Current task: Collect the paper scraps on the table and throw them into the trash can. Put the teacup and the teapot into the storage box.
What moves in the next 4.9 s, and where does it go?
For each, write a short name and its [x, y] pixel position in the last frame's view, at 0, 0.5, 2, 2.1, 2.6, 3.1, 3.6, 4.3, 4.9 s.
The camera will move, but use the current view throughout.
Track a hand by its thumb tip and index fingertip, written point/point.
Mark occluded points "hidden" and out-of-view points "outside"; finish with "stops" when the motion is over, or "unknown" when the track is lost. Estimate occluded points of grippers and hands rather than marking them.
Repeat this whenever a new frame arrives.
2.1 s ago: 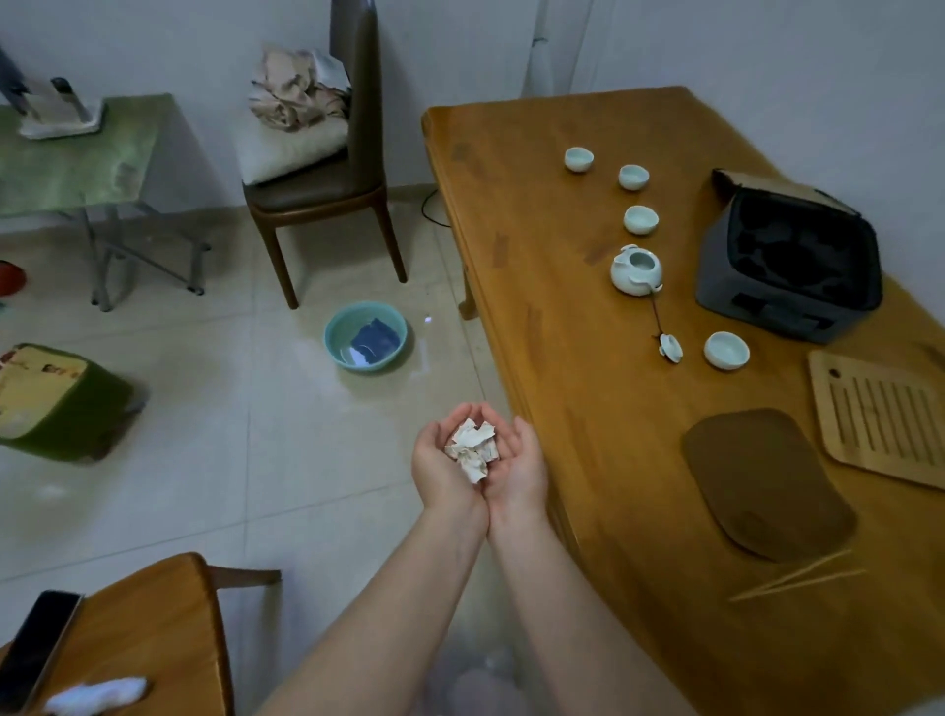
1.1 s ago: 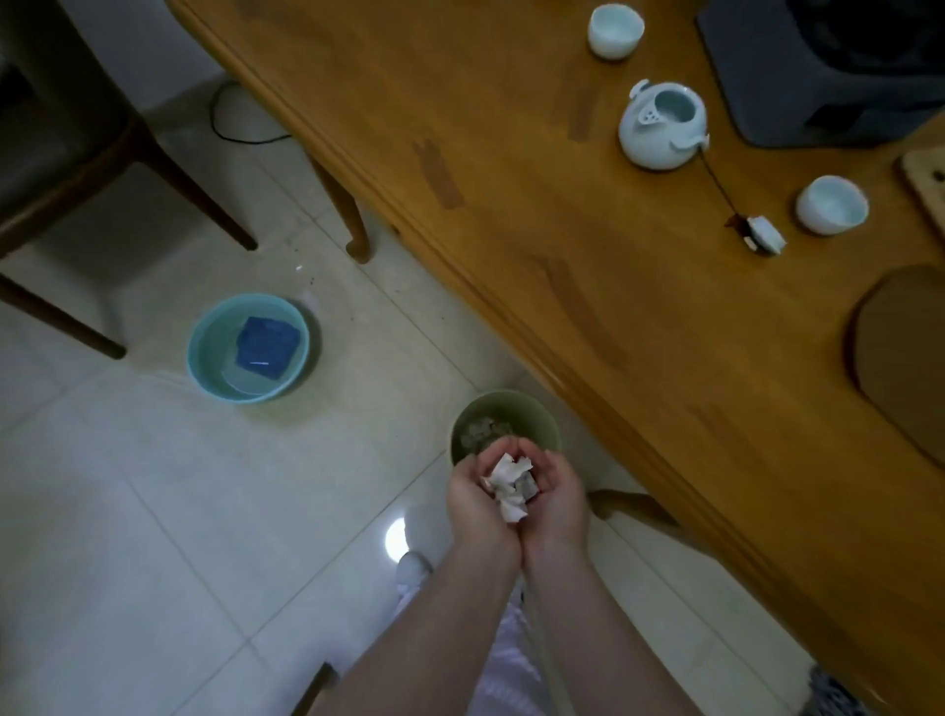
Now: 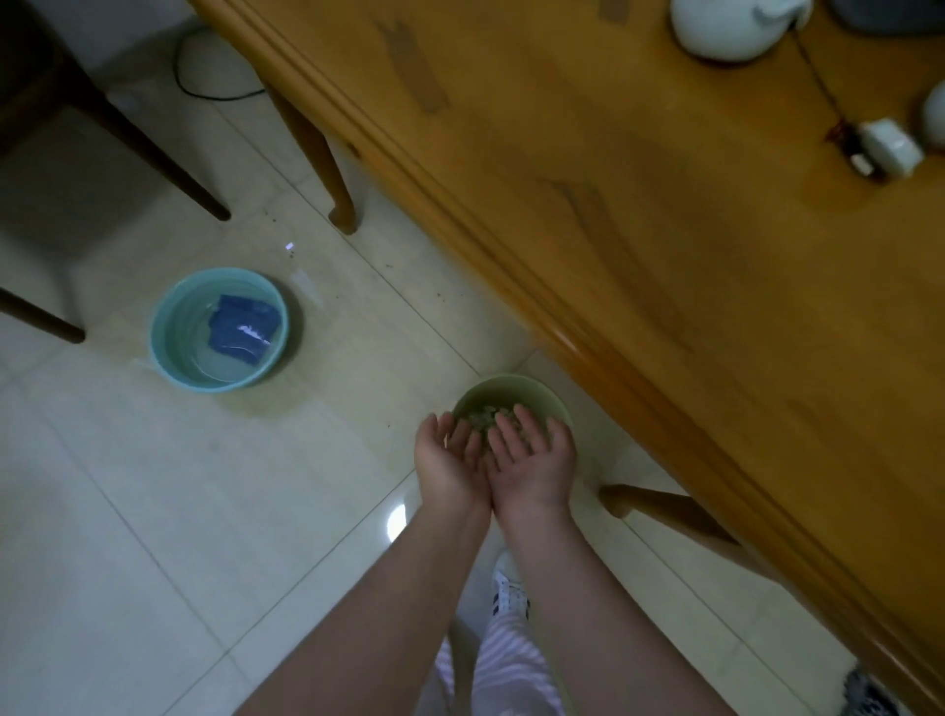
left hand: [435, 413]/[463, 414] [276, 328]/[322, 323] outside outside outside outside outside outside outside
right hand: [545, 417]/[508, 403] [411, 308]/[354, 304] outside outside outside outside outside outside outside

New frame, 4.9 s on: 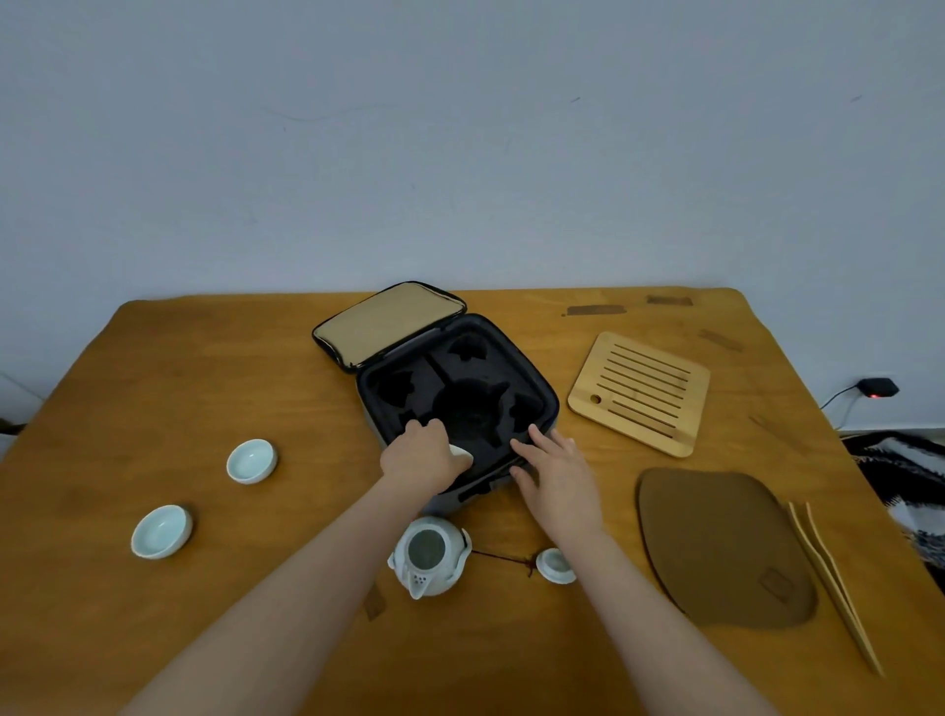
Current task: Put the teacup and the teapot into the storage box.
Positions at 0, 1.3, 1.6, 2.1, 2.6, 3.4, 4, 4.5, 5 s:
pale celadon teacup: [251, 461] [251, 461] [251, 461] [251, 461] [271, 450] [461, 439] [539, 414] [525, 404] [522, 415]
left hand: [467, 454]/[439, 432] [482, 489]/[442, 441] [482, 489]/[446, 441] [286, 471]/[261, 422] [288, 454]/[266, 435] [482, 422]/[453, 407] [460, 463]/[449, 425] [449, 482]/[445, 461] [451, 477]/[446, 441]
right hand: [514, 464]/[513, 433] [527, 467]/[509, 431] [520, 463]/[509, 427] [520, 453]/[514, 429] [520, 448]/[512, 428] [447, 475]/[470, 395] [512, 430]/[542, 389] [508, 421]/[528, 381] [518, 422]/[531, 413]

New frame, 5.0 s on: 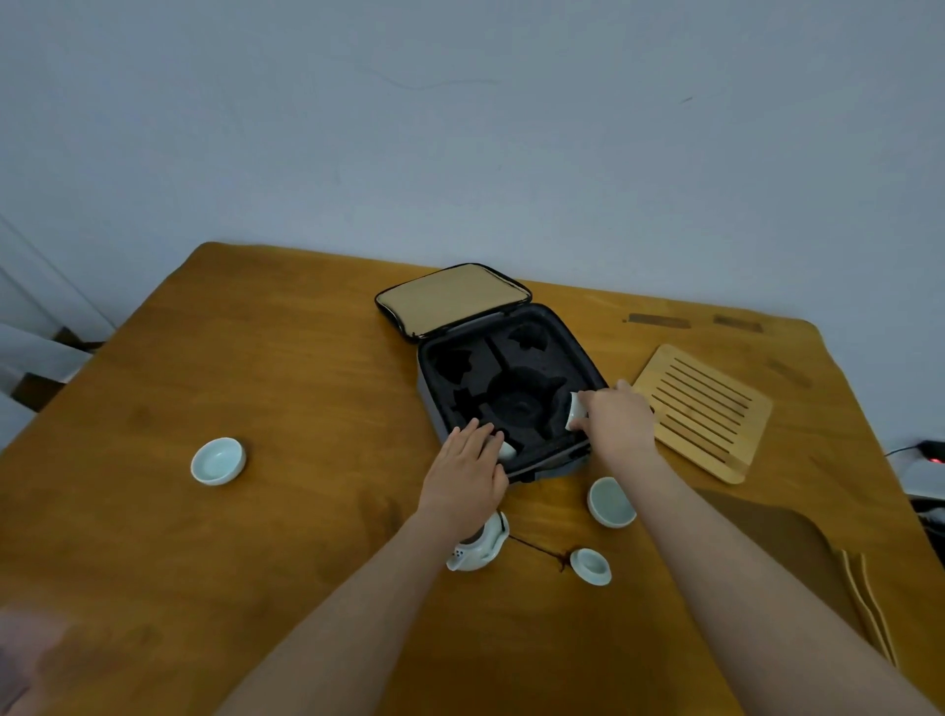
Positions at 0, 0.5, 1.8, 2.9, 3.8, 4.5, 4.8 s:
pale celadon teacup: [219, 461] [219, 461] [229, 454] [452, 353] [458, 361] [456, 370] [455, 371]
left hand: [502, 459]/[498, 424] [501, 465]/[499, 424] [246, 466]/[212, 447] [434, 350]/[435, 343] [448, 384]/[459, 356] [442, 395]/[452, 385] [461, 421]/[476, 385]
right hand: [572, 418]/[585, 411] [585, 420]/[583, 435] [540, 494]/[532, 438] [545, 515]/[534, 438] [544, 516]/[533, 438] [549, 515]/[532, 439] [554, 524]/[532, 443]

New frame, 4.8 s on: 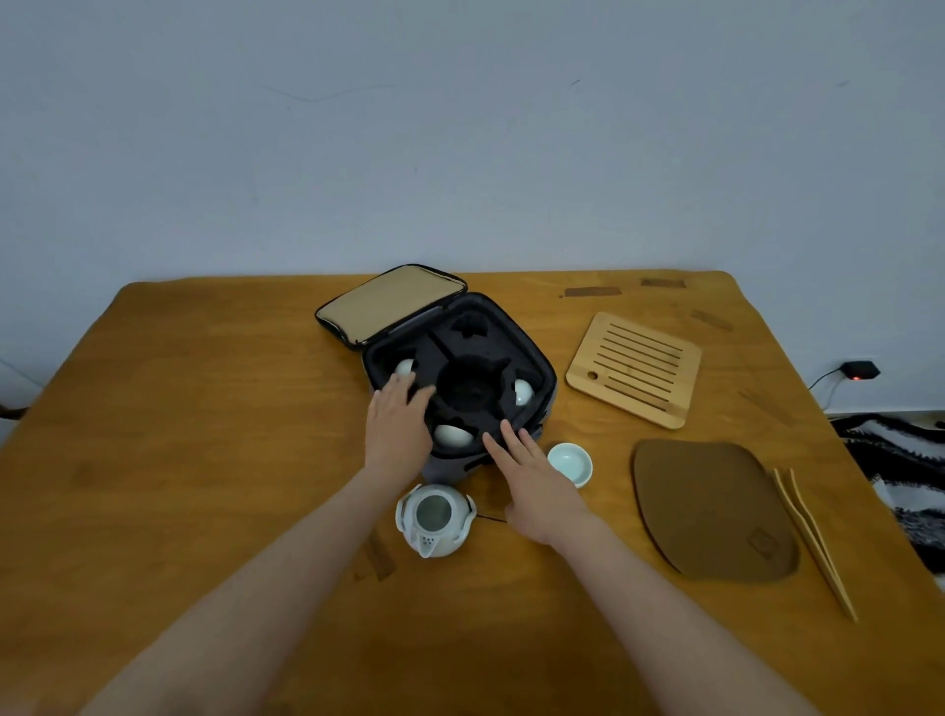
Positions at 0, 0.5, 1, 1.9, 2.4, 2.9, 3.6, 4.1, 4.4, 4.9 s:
pale celadon teacup: [569, 465] [569, 465] [570, 453] [464, 321] [458, 325] [459, 326] [469, 331] stops
small teapot lid with cord: hidden [557, 528] [557, 528] [557, 528] [557, 528] [557, 528] [557, 528] [557, 528] [557, 528] [491, 533]
left hand: [415, 416]/[425, 379] [455, 440]/[456, 416] [460, 443]/[459, 415] [467, 442]/[449, 409] [467, 441]/[450, 406] [466, 441]/[452, 407] [464, 439]/[448, 408] [449, 439]/[437, 413] [439, 515]/[430, 478] [434, 571]/[410, 509]
right hand: [516, 495]/[484, 424] [577, 489]/[591, 439] [551, 463]/[578, 435] [500, 323]/[448, 293] [494, 336]/[461, 316] [480, 343]/[464, 312] [472, 357]/[469, 327] [548, 439]/[535, 405] [545, 553]/[538, 506] [500, 539]/[491, 528]

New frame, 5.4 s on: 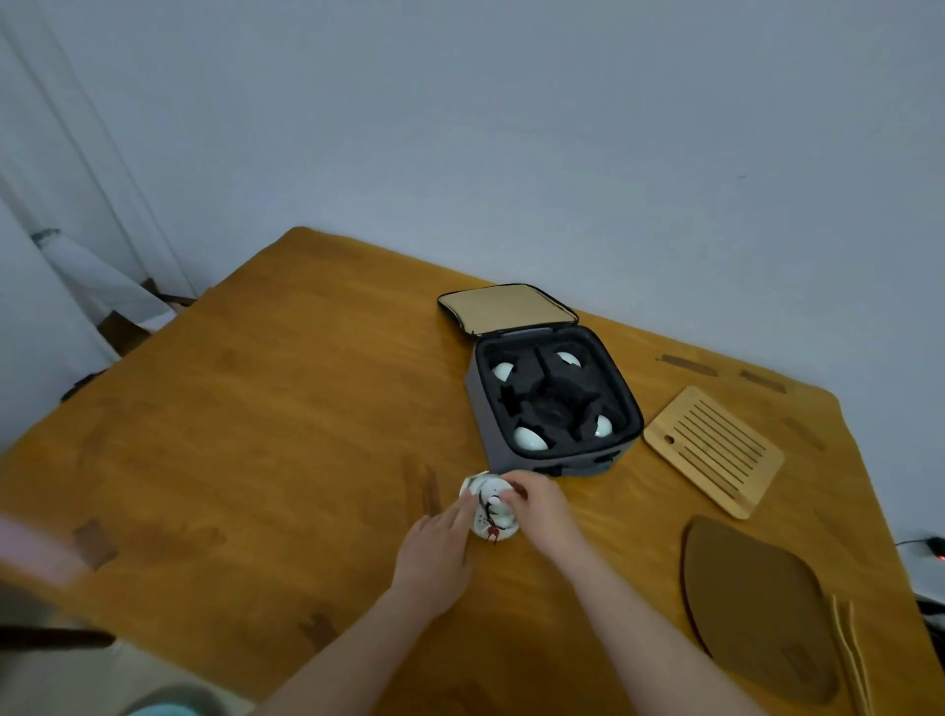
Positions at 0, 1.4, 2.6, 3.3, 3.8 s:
pale celadon teapot: [490, 506] [494, 507] [562, 458] [565, 401] [554, 409]
small teapot lid with cord: [495, 495] [498, 495] [566, 445] [568, 392] [557, 402]
left hand: [466, 538]/[476, 481] [465, 511]/[482, 485] [535, 442]/[527, 458] [542, 399]/[542, 416] [530, 405]/[527, 422]
right hand: [503, 490]/[493, 485] [514, 483]/[512, 487] [602, 456]/[601, 474] [602, 383]/[603, 398] [589, 399]/[594, 408]

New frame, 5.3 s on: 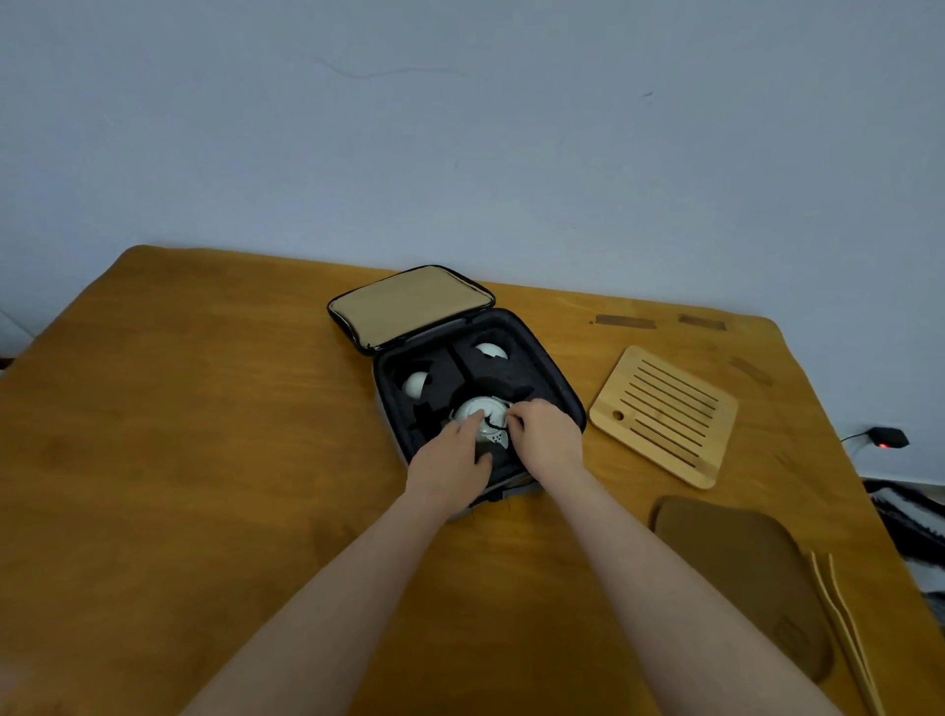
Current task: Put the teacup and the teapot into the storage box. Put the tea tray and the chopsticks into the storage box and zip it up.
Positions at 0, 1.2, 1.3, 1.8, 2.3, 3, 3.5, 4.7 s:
slotted bamboo tea tray: [664, 415] [664, 415] [664, 415] [664, 415] [664, 415] [667, 412] [678, 413] [465, 401]
bamboo chopstick-like tongs: [846, 630] [846, 630] [846, 630] [837, 626] [827, 623] [816, 591] [813, 574] [662, 535]
left hand: [487, 444]/[481, 404] [606, 595]/[609, 528] [614, 602]/[613, 532] [662, 594]/[646, 524] [686, 479]/[659, 481] [678, 446]/[651, 464] [677, 456]/[659, 454] [418, 446]/[400, 430]
right hand: [513, 412]/[511, 426] [673, 552]/[653, 506] [696, 559]/[681, 507] [817, 589]/[817, 535] [823, 588]/[824, 534] [808, 548]/[800, 500] [806, 535]/[792, 489] [667, 539]/[656, 506]

